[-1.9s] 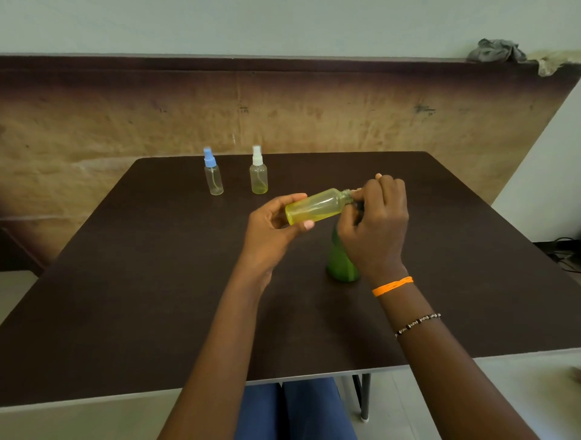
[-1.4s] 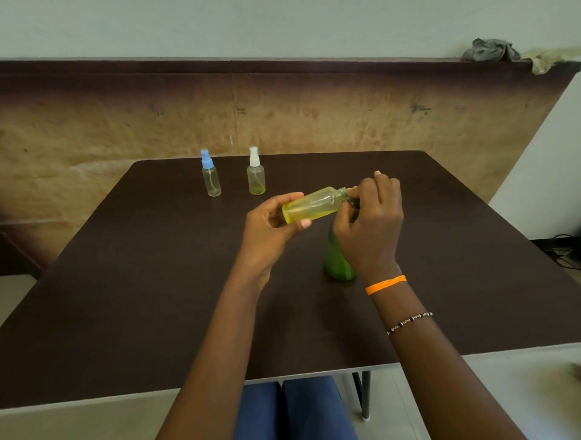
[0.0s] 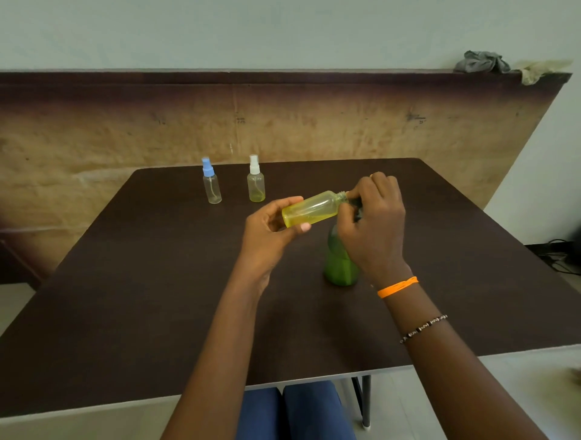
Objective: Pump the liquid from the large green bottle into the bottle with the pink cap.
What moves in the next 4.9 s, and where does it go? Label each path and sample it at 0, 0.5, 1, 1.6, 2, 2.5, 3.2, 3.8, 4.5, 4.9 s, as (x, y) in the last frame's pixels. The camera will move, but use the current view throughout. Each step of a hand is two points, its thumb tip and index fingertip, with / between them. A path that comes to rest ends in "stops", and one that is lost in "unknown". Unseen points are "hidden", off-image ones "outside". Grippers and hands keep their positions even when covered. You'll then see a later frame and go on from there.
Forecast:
right hand: (353, 201)/(354, 203) (352, 209)/(351, 205) (363, 208)/(354, 208) (358, 208)/(350, 208) (352, 209)/(347, 209) (363, 212)/(349, 204) (363, 203)/(350, 205) (368, 200)/(352, 200) (372, 200)/(356, 202) (353, 198)/(353, 202)

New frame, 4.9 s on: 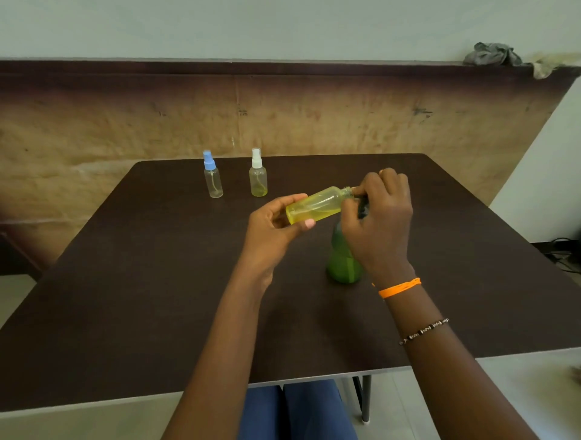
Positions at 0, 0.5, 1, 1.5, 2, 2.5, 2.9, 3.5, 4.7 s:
right hand: (358, 195)/(358, 199) (365, 193)/(361, 198) (364, 200)/(358, 200) (364, 201)/(358, 202) (370, 198)/(356, 202) (373, 197)/(356, 203) (376, 197)/(355, 200) (365, 200)/(358, 204) (375, 188)/(360, 192)

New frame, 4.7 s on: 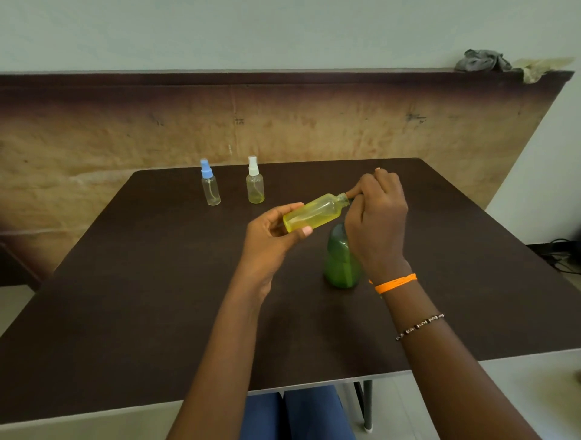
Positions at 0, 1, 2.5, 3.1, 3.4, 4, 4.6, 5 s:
right hand: (368, 192)/(353, 197) (361, 202)/(348, 202) (366, 202)/(348, 203) (366, 204)/(350, 202) (368, 203)/(353, 204) (365, 200)/(351, 205) (355, 207)/(350, 211) (368, 205)/(352, 206)

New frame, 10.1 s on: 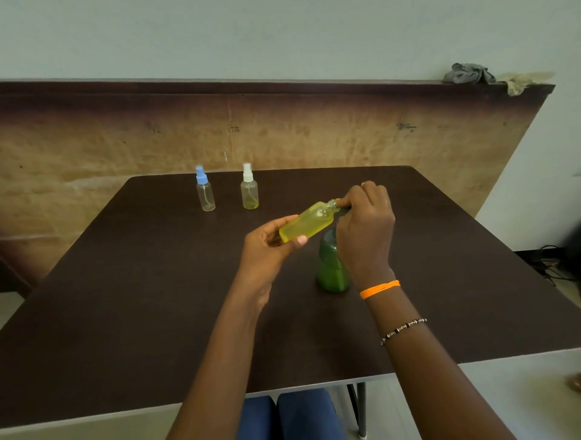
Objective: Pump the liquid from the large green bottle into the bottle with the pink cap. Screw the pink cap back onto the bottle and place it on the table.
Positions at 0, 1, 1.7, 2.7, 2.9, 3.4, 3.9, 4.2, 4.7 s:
small clear bottle with yellow liquid: (309, 222) (308, 223) (307, 227) (306, 226) (305, 226) (306, 226) (308, 227) (298, 228) (297, 226)
left hand: (307, 237)/(300, 215) (306, 238)/(301, 218) (307, 242)/(301, 222) (306, 242)/(300, 223) (307, 241)/(300, 222) (307, 242)/(301, 223) (305, 242)/(303, 226) (294, 242)/(299, 232) (290, 240)/(299, 231)
right hand: (356, 203)/(343, 208) (353, 202)/(340, 207) (354, 202)/(342, 213) (352, 201)/(340, 211) (354, 200)/(341, 206) (356, 201)/(342, 205) (361, 205)/(343, 204) (393, 216)/(367, 185) (363, 257)/(360, 253)

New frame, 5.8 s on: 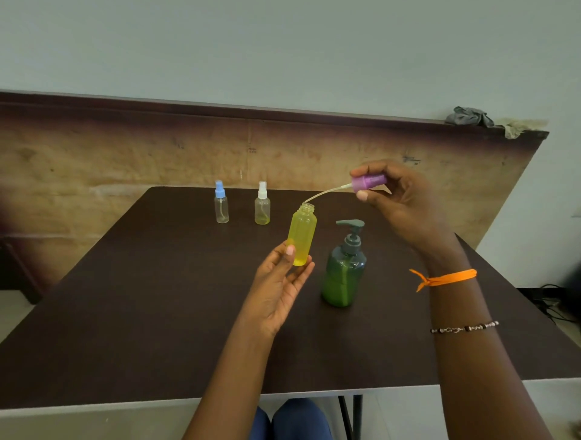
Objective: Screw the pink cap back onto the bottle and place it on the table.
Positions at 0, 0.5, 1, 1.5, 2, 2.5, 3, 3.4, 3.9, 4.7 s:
small clear bottle with yellow liquid: (301, 235) (305, 237) (305, 239) (310, 239) (304, 224) (299, 224) (293, 224) (291, 234) (283, 234) (300, 209)
pink spray cap: (367, 182) (325, 192) (318, 199) (319, 199) (310, 184) (305, 177) (306, 182) (305, 188) (297, 188) (302, 190)
left hand: (292, 245)/(300, 238) (294, 247)/(301, 241) (291, 245)/(303, 241) (297, 245)/(308, 241) (292, 232)/(306, 229) (284, 231)/(305, 231) (282, 232)/(297, 228) (270, 229)/(310, 250) (267, 236)/(286, 249) (256, 220)/(264, 213)
right hand: (356, 195)/(354, 171) (325, 207)/(312, 186) (312, 212)/(309, 205) (313, 211)/(310, 205) (304, 171)/(300, 177) (297, 191)/(288, 174) (291, 190)/(296, 178) (300, 193)/(284, 188) (286, 193)/(281, 189) (294, 213)/(301, 204)

